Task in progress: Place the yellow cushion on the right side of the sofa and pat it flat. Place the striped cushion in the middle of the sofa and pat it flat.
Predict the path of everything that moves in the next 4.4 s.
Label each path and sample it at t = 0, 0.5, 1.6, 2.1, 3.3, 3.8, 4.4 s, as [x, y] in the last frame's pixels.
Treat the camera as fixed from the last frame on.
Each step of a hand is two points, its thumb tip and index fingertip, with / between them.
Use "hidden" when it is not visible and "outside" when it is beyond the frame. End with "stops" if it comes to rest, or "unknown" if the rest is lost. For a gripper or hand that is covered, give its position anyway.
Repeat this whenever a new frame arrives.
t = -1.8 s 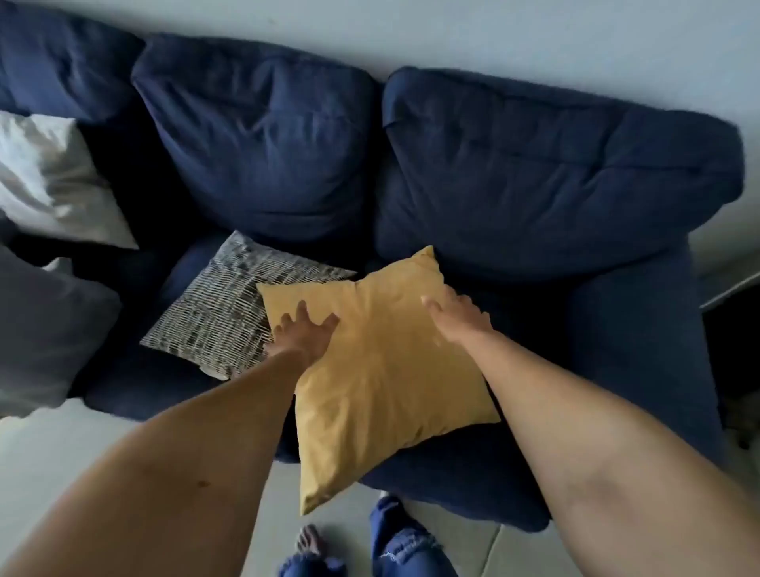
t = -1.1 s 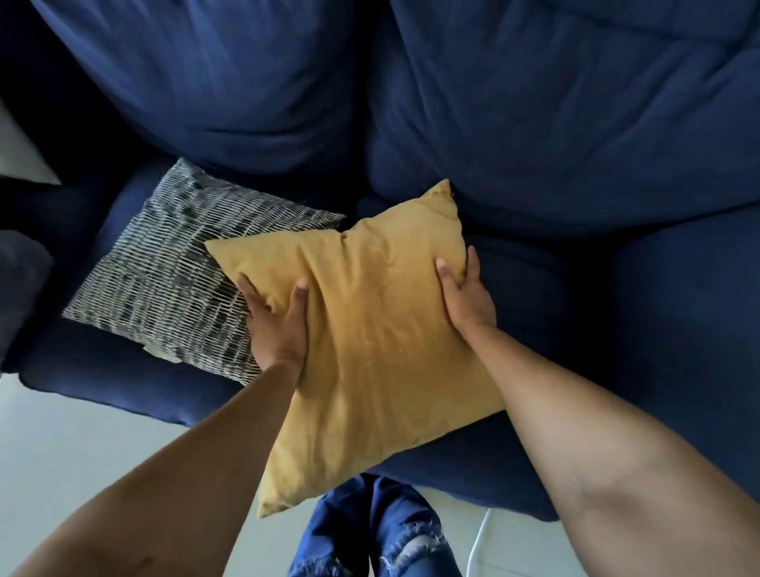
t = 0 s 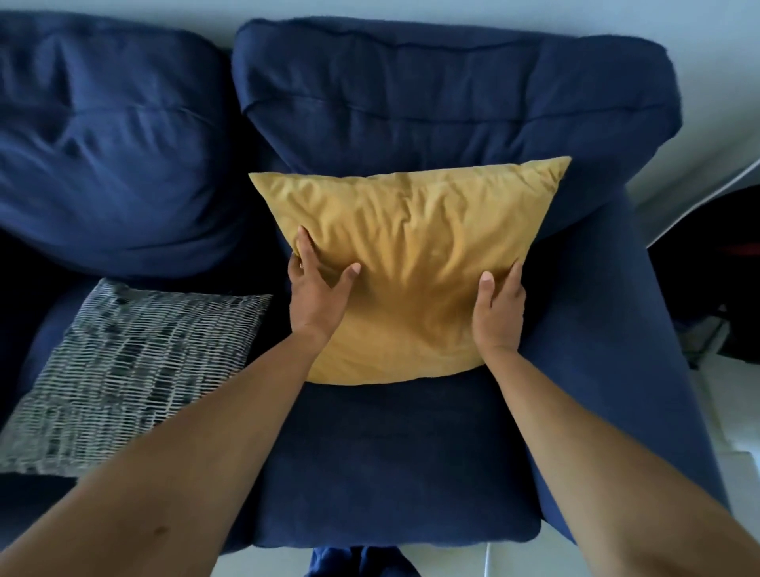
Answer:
yellow cushion: [407, 274] [432, 286] stops
black and white striped cushion: [133, 375] [133, 375] [127, 379] [85, 250] [96, 237] [98, 232] [115, 235]
left hand: [356, 263]/[297, 229] [184, 305]/[188, 293] [62, 324]/[61, 312] [7, 247]/outside [85, 227]/[68, 190] [67, 209]/[45, 173] [132, 270]/[117, 235]
right hand: [489, 275]/[520, 260] [295, 284]/[294, 265] [167, 321]/[219, 305] [152, 253]/[196, 228] [111, 223]/[93, 186] [78, 224]/[61, 185] [175, 212]/[181, 178]

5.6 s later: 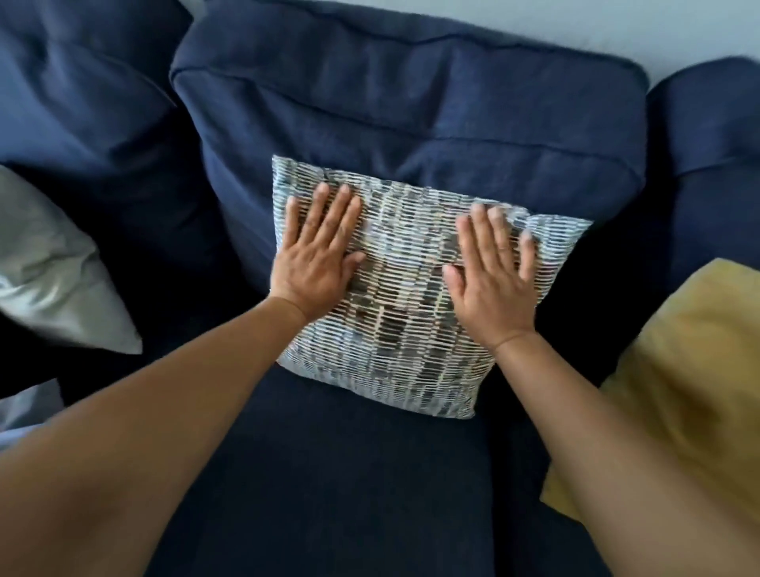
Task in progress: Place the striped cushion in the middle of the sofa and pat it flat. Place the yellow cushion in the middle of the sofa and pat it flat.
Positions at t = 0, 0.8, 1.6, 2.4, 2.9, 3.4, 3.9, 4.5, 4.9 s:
yellow cushion: [703, 393] [703, 393] [703, 393] [703, 393] [703, 393] [701, 397] [726, 388] [713, 370] [713, 363]
black and white striped cushion: [410, 289] [403, 294] [380, 290] stops
left hand: [363, 248]/[352, 198] [327, 205]/[313, 168] [373, 251]/[371, 190] [438, 277]/[437, 227] outside/[740, 302] outside/[661, 275] [758, 297]/[707, 289] outside outside
right hand: [448, 263]/[470, 213] [512, 240]/[539, 203] [441, 245]/[459, 186] [604, 308]/[633, 279] outside outside outside outside outside

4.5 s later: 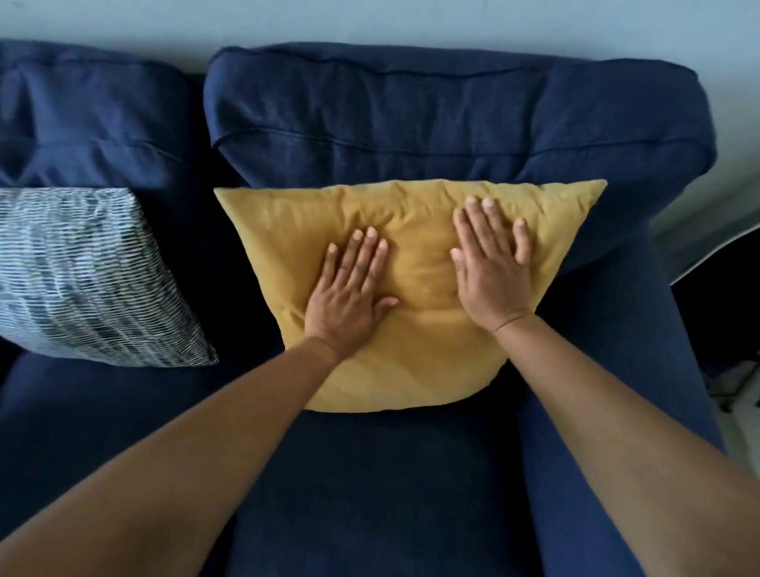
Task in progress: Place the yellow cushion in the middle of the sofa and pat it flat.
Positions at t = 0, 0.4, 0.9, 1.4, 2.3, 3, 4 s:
yellow cushion: [410, 292] [409, 286] [400, 280] [409, 271] [409, 278] [409, 294] [408, 290]
left hand: [396, 293]/[377, 241] [364, 245]/[348, 203] [445, 344]/[432, 291] [365, 310]/[356, 273] [350, 244]/[324, 201] [330, 177]/[306, 200] [346, 247]/[320, 199]
right hand: [459, 247]/[465, 208] [390, 285]/[391, 239] [460, 252]/[492, 213] [396, 281]/[425, 235] [449, 238]/[465, 196] [498, 204]/[510, 207] [482, 257]/[503, 212]

